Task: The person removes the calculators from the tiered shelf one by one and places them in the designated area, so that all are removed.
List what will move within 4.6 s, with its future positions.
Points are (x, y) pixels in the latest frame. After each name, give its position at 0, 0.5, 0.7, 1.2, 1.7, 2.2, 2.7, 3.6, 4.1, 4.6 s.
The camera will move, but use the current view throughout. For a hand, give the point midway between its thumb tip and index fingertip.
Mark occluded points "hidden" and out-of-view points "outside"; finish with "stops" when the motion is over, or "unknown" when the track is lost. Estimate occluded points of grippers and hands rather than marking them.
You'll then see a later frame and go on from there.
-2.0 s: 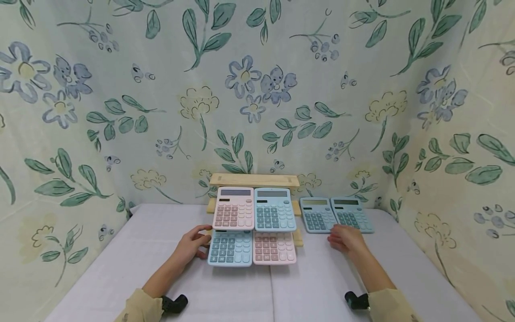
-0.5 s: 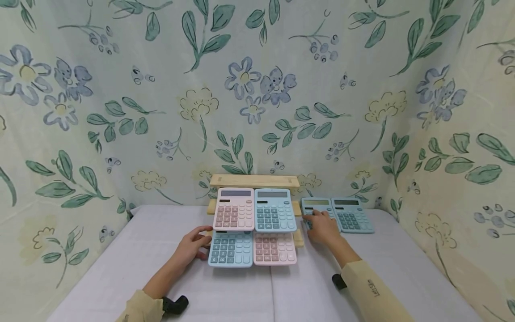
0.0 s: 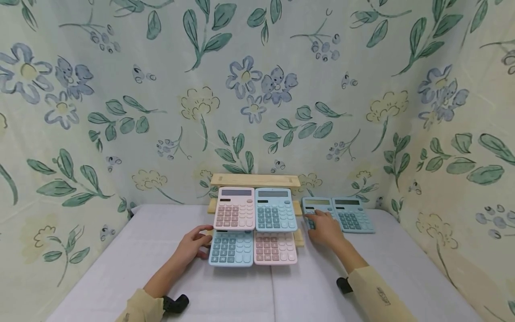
right hand: (313, 224) (312, 219) (312, 218) (315, 217) (310, 221) (300, 220) stops

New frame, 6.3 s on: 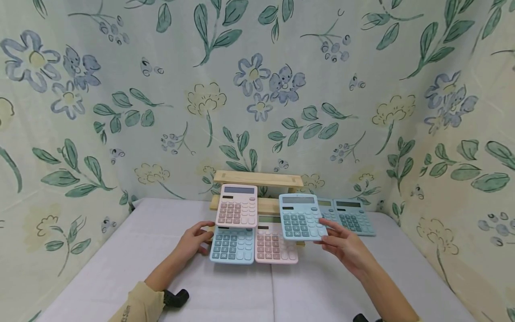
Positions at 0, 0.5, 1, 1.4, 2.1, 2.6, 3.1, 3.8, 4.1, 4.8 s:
light blue calculator: (302, 216) (314, 219) (327, 223) (339, 226) (354, 233) (364, 239) (370, 241) (372, 246) (373, 247) (372, 243)
right hand: (325, 228) (337, 230) (350, 234) (362, 238) (380, 246) (391, 253) (397, 255) (400, 259) (396, 261) (395, 257)

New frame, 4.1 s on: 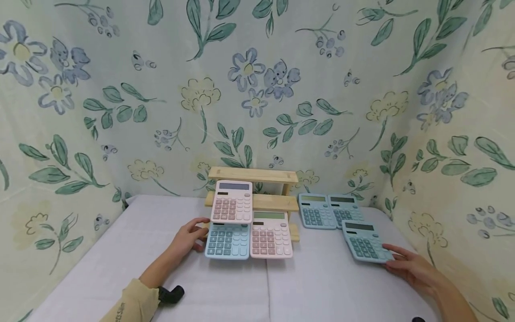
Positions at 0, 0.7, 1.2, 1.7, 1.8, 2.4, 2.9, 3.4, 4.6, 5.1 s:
right hand: (388, 255) (387, 251) (388, 250) (387, 252) (387, 253) (390, 252) (392, 251) (396, 245) (353, 226) (336, 221)

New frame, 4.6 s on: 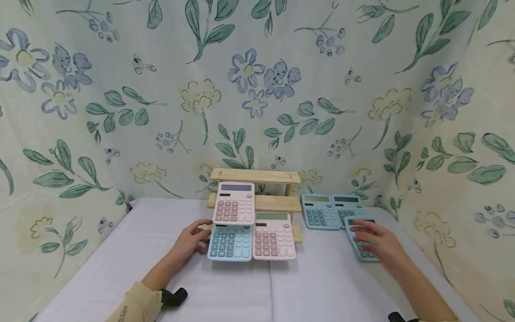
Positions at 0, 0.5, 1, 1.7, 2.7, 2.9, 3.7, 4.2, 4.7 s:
right hand: (357, 227) (339, 221) (319, 218) (292, 214) (266, 213) (262, 213) (252, 214) stops

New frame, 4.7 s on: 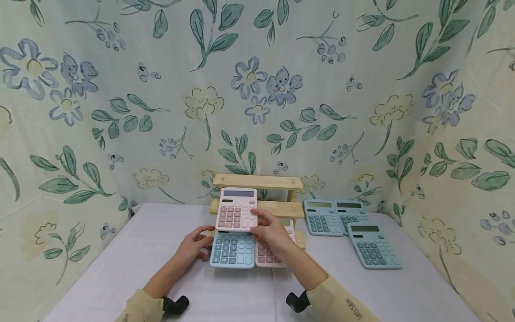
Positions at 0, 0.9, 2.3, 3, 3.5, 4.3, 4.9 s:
pink calculator: (237, 209) (242, 210) (274, 215) (303, 220) (324, 229) (337, 243) (335, 246)
right hand: (254, 220) (261, 221) (293, 228) (323, 232) (347, 241) (359, 256) (358, 257)

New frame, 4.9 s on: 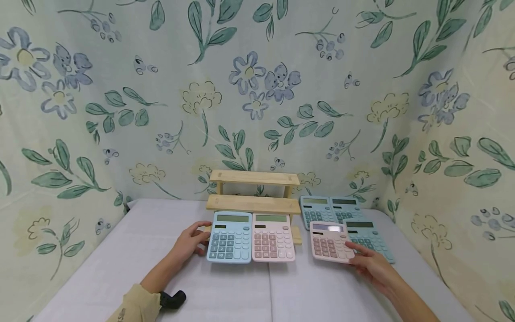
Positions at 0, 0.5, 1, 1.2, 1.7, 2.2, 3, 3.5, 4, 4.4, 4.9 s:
right hand: (352, 253) (351, 256) (352, 254) (352, 254) (353, 254) (355, 254) (383, 245) (394, 249) (389, 252) (389, 251) (388, 245)

